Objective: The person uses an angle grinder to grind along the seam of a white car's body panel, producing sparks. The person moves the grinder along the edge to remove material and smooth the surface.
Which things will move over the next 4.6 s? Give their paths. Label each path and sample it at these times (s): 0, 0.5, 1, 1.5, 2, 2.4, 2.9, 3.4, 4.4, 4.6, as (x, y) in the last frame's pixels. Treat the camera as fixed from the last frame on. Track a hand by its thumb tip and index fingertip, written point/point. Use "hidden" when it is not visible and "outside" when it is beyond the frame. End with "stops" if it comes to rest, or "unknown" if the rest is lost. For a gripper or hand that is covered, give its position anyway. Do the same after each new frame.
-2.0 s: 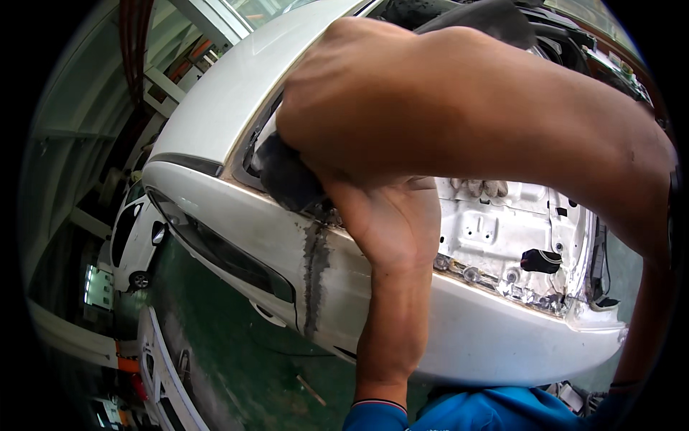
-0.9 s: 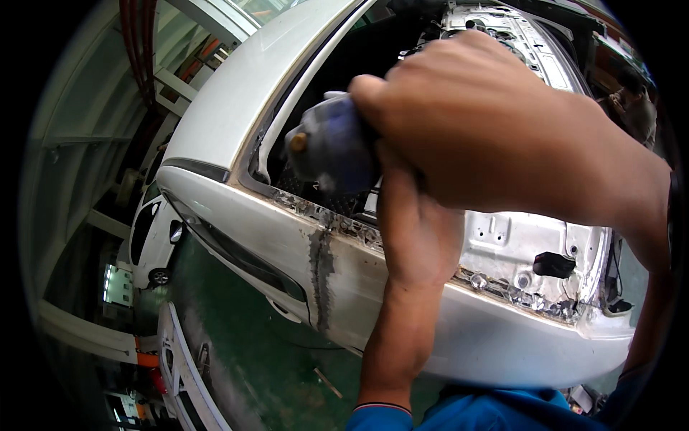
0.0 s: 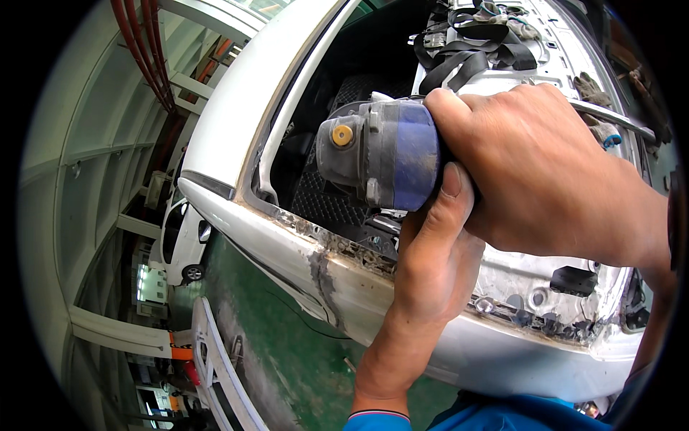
blue and black angle grinder: (409, 154) (416, 155) (378, 173) (327, 231) (305, 225) (331, 200) (334, 198) (331, 204) (339, 191) (350, 189)
left hand: (444, 163)/(466, 119) (451, 162)/(463, 124) (403, 175)/(447, 117) (354, 233)/(387, 148) (327, 216)/(359, 145) (360, 193)/(385, 122) (359, 185)/(384, 123) (360, 198)/(372, 131) (383, 198)/(400, 117) (380, 196)/(414, 129)
right hand: (482, 178)/(468, 137) (483, 182)/(474, 137) (456, 176)/(424, 134) (391, 206)/(374, 180) (386, 200)/(390, 183) (404, 178)/(388, 154) (407, 179)/(385, 153) (404, 196)/(383, 170) (421, 157)/(404, 128) (437, 168)/(418, 138)

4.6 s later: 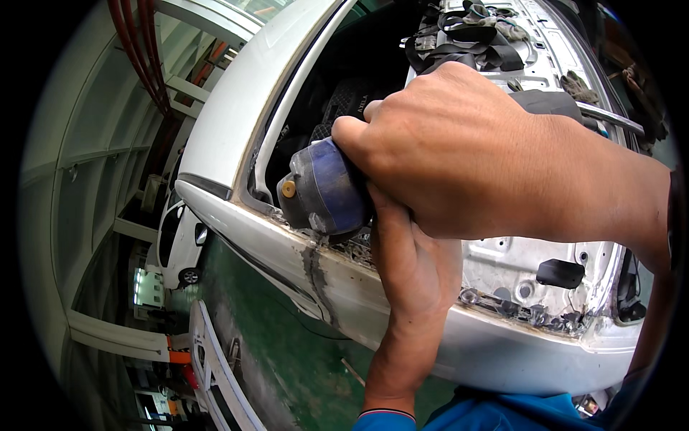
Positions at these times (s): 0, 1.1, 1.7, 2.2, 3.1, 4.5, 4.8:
blue and black angle grinder: (336, 187) (371, 165) (335, 170) (317, 191) (298, 214) (338, 176) (362, 167)
left hand: (361, 193)/(396, 132) (390, 177)/(420, 132) (359, 166)/(385, 124) (330, 182)/(348, 129) (325, 200)/(320, 155) (359, 173)/(386, 117) (384, 167)/(407, 120)
right hand: (416, 167)/(398, 140) (452, 188)/(409, 112) (400, 171)/(389, 142) (385, 168)/(370, 149) (361, 176)/(354, 161) (401, 161)/(384, 130) (439, 165)/(420, 118)

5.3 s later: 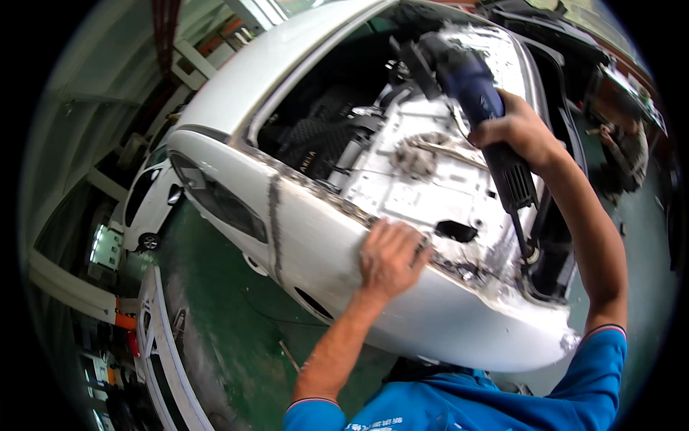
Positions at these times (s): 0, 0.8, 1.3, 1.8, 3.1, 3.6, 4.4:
blue and black angle grinder: (480, 102) (653, 326) hidden (524, 426) hidden outside (297, 169)
left hand: (433, 242)/(418, 231) (372, 191)/(360, 176) (367, 195)/(359, 182) (345, 189)/(346, 169) (270, 181)/(263, 179) (268, 188)/(264, 183) (246, 159)/(268, 187)
right hand: (477, 137)/(473, 112) (650, 327)/(651, 299) unknown

